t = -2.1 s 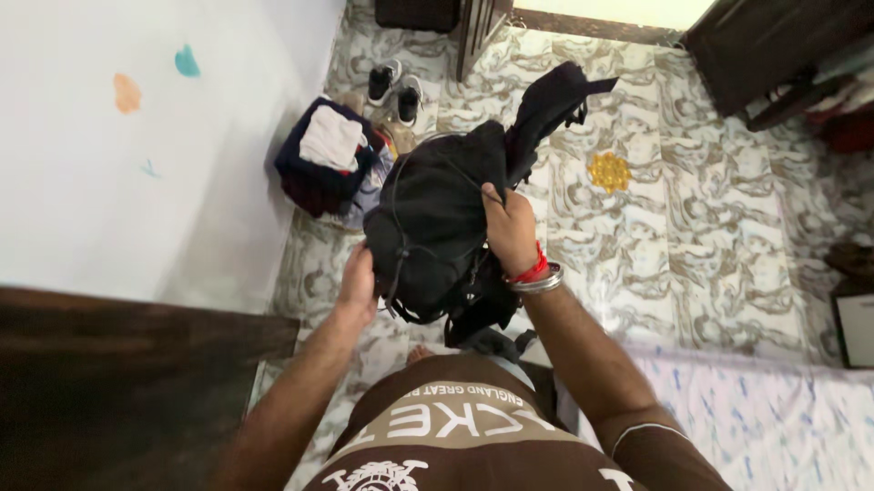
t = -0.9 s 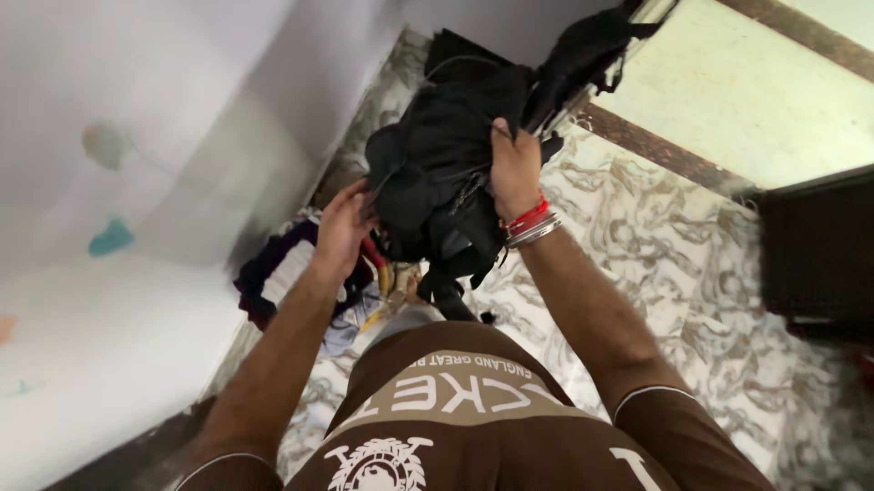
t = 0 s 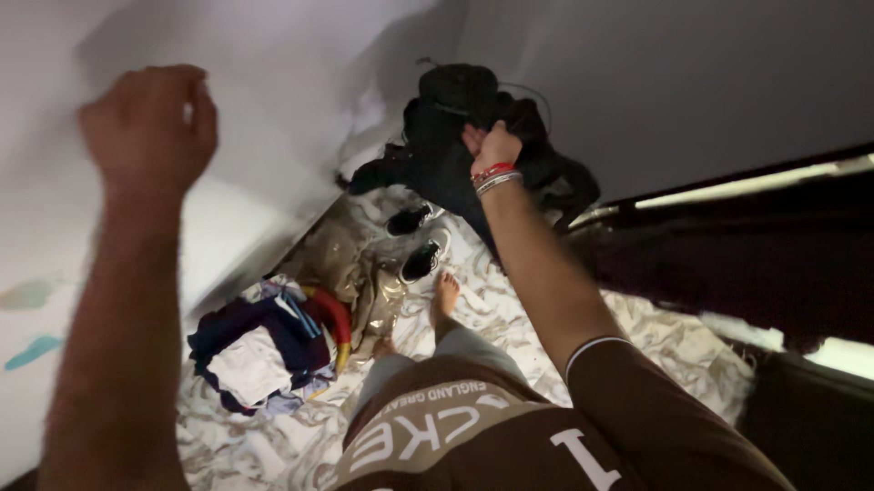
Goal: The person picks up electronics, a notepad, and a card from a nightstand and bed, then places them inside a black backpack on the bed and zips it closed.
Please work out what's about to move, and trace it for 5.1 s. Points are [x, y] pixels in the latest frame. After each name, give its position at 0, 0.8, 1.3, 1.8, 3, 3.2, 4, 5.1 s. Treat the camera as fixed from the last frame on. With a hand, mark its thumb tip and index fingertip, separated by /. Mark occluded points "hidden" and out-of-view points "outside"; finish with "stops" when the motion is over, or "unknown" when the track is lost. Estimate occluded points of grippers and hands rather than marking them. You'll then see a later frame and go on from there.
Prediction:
black backpack: [464, 143] [464, 114] [465, 103] [454, 107] [454, 107] hidden hidden hidden
left hand: [194, 93]/[201, 96] [170, 38]/[162, 79] [173, 37]/[167, 67] [176, 30]/[150, 56] outside outside outside outside
right hand: [501, 122]/[490, 127] [485, 74]/[473, 84] [475, 57]/[469, 72] [454, 190]/[459, 192] [346, 467]/[339, 459] outside outside outside

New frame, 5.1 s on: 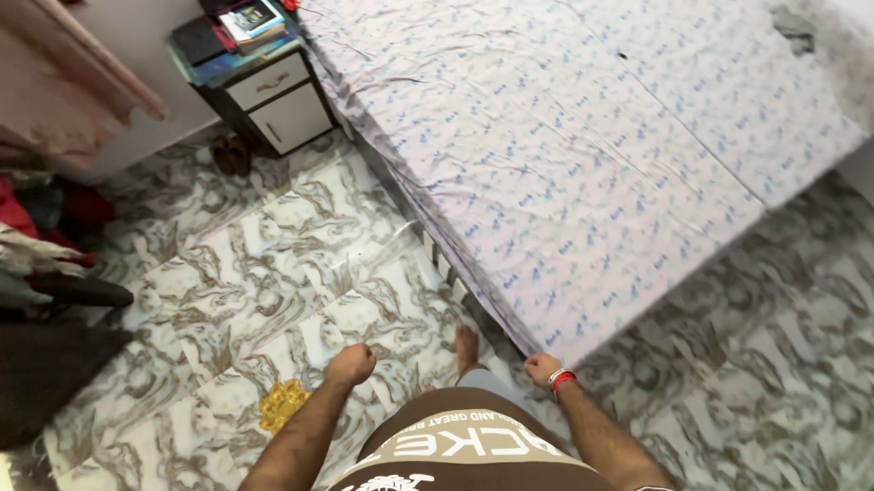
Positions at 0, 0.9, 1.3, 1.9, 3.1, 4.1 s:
left hand: [371, 359]/[368, 359] [302, 237]/[302, 244] [246, 152]/[246, 161] [264, 36]/[264, 41] outside outside
right hand: [520, 364]/[521, 364] [433, 183]/[436, 187] [386, 139]/[390, 145] [387, 56]/[389, 65] [353, 26]/[357, 35] [411, 14]/[419, 24]

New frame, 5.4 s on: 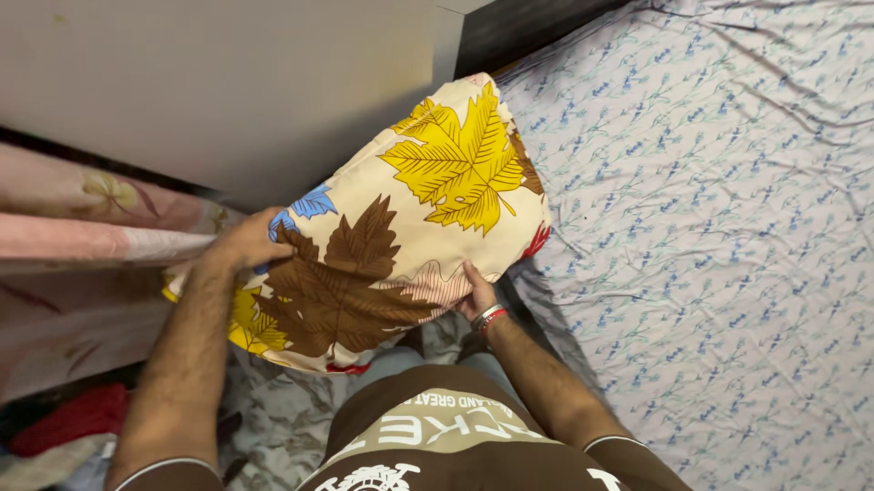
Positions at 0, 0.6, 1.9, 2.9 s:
leaf-patterned pillow: [389, 232] [382, 195] [414, 203] [414, 203]
left hand: [294, 253]/[295, 218] [317, 268]/[319, 239] [491, 283]/[495, 274] [516, 108]/[513, 101]
right hand: [470, 262]/[451, 265] [412, 252]/[415, 265] [554, 415]/[551, 416] [577, 268]/[577, 271]

